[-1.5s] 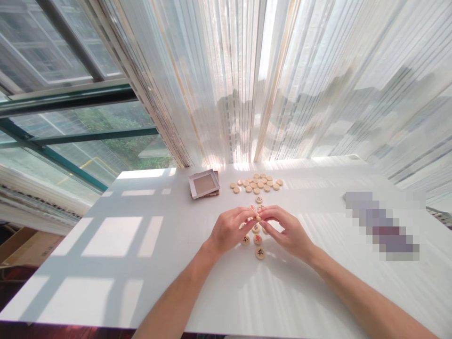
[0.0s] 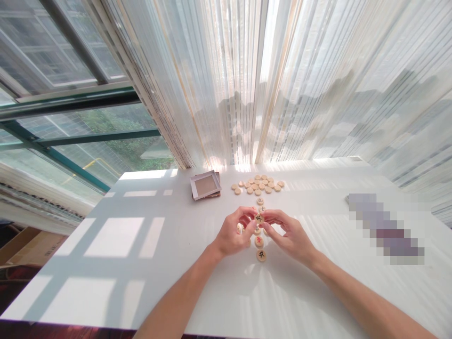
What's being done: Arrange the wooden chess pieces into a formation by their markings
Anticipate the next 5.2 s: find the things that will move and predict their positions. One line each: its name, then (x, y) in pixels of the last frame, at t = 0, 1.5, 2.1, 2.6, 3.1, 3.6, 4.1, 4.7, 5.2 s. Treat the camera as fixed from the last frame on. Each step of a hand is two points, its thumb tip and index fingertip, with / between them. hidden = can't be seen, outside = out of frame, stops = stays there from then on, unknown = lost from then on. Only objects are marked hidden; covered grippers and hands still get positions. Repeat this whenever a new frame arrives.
left hand: (257, 222)/(257, 215) (259, 224)/(259, 216) (261, 227)/(261, 216) (263, 230)/(264, 220) (262, 231)/(264, 220) (261, 228)/(261, 216) (261, 224)/(257, 220) (260, 223)/(261, 215) (263, 230)/(265, 220)

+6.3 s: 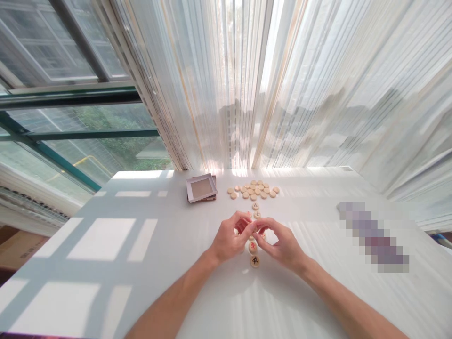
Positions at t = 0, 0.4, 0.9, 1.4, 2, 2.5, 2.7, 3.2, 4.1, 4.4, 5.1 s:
round wooden chess piece with black marking: (253, 229) (256, 224) (257, 227) (255, 225) (255, 225) (255, 223) (257, 224) (256, 226) (254, 227) (255, 223) (270, 212)
left hand: (255, 225)/(252, 225) (254, 228)/(254, 221) (258, 237)/(257, 226) (256, 231)/(254, 222) (253, 223)/(253, 223) (254, 225)/(252, 226) (255, 226)/(254, 222) (257, 234)/(258, 224) (254, 225)/(253, 224) (254, 227)/(253, 221) (234, 210)/(236, 206)
right hand: (257, 234)/(254, 227) (258, 232)/(257, 222) (258, 228)/(259, 227) (259, 230)/(256, 223) (258, 233)/(255, 225) (256, 236)/(253, 226) (258, 231)/(257, 222) (259, 226)/(258, 224) (258, 234)/(254, 226) (258, 231)/(256, 223) (273, 208)/(272, 210)

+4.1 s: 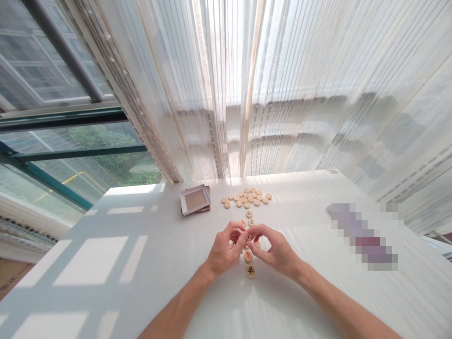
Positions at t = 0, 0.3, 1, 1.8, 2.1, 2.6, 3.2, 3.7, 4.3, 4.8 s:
round wooden chess piece with black marking: (248, 235) (248, 232) (262, 219) (262, 256) stops
left hand: (247, 234)/(246, 233) (247, 236)/(246, 230) (228, 220)/(229, 216) (222, 214)/(223, 214) stops
right hand: (251, 243)/(247, 235) (250, 239)/(248, 232) (264, 216)/(264, 217) (262, 257)/(262, 258) (262, 256)/(262, 255) (259, 254)/(264, 257) (261, 255)/(264, 256) (262, 252)/(264, 253) (258, 242)/(264, 247) (256, 231)/(262, 236)

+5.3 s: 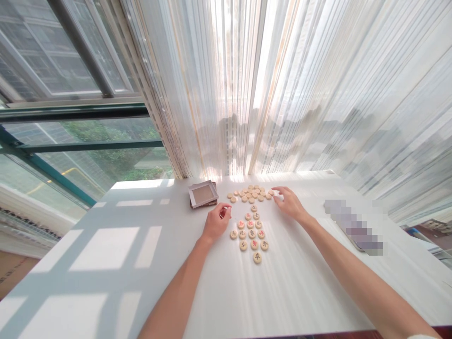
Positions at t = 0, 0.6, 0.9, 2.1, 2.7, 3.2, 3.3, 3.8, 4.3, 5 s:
round wooden chess piece with black marking: (271, 193) (281, 210) (259, 216) (254, 219) (255, 219) (253, 222) (252, 223) (254, 222) (254, 220) (257, 224)
left hand: (231, 209)/(231, 209) (231, 209)/(232, 210) (241, 215)/(242, 213) (253, 226)/(254, 218) (253, 224)/(254, 217) (255, 225)/(253, 221) (255, 225)/(251, 223) (253, 223)/(254, 220) (256, 226)/(254, 218) (257, 231)/(258, 221)
right hand: (275, 197)/(272, 190) (282, 210)/(276, 210) (263, 213)/(254, 213) (259, 222)/(254, 216) (258, 224)/(256, 218) (256, 230)/(253, 223) (255, 232)/(253, 225) (257, 230)/(255, 220) (259, 223)/(255, 220) (259, 221)/(259, 225)

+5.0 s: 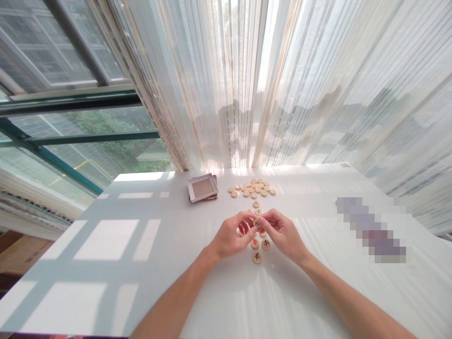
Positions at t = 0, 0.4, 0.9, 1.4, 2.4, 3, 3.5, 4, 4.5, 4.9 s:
left hand: (257, 229)/(259, 219) (257, 227)/(257, 218) (256, 226)/(256, 216) (255, 223)/(253, 222) (254, 224)/(255, 216) (258, 234)/(259, 222) (257, 229)/(256, 219) (254, 224)/(254, 216) (252, 218)/(250, 220) (255, 222)/(253, 219)
right hand: (260, 220)/(260, 223) (262, 219)/(259, 221) (259, 225)/(257, 218) (255, 231)/(253, 224) (261, 227)/(257, 217) (258, 224)/(260, 225) (263, 220)/(259, 218) (260, 225)/(256, 218) (257, 230)/(253, 223) (258, 229)/(255, 223)

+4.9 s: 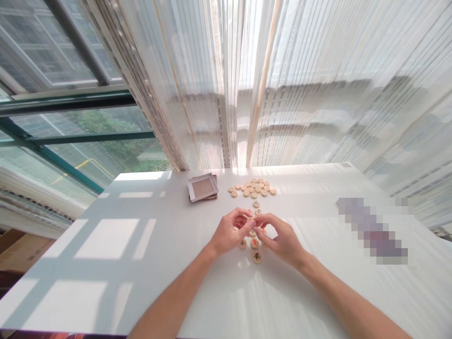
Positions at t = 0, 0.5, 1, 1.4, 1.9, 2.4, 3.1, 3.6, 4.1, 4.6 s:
round wooden chess piece with black marking: (253, 221) (254, 220) (251, 222) (256, 225) (260, 215) (267, 234) (269, 257) stops
left hand: (255, 222)/(252, 219) (253, 223)/(253, 216) (257, 225)/(250, 221) (254, 221)/(251, 222) (236, 208)/(237, 208) (230, 204)/(231, 205) stops
right hand: (257, 229)/(254, 223) (260, 226)/(255, 218) (257, 230)/(253, 222) (256, 231)/(253, 223) (261, 220)/(263, 214) (270, 232)/(271, 233) (269, 253)/(273, 261) (271, 251)/(274, 261) (269, 254)/(272, 258) (275, 244)/(274, 249)

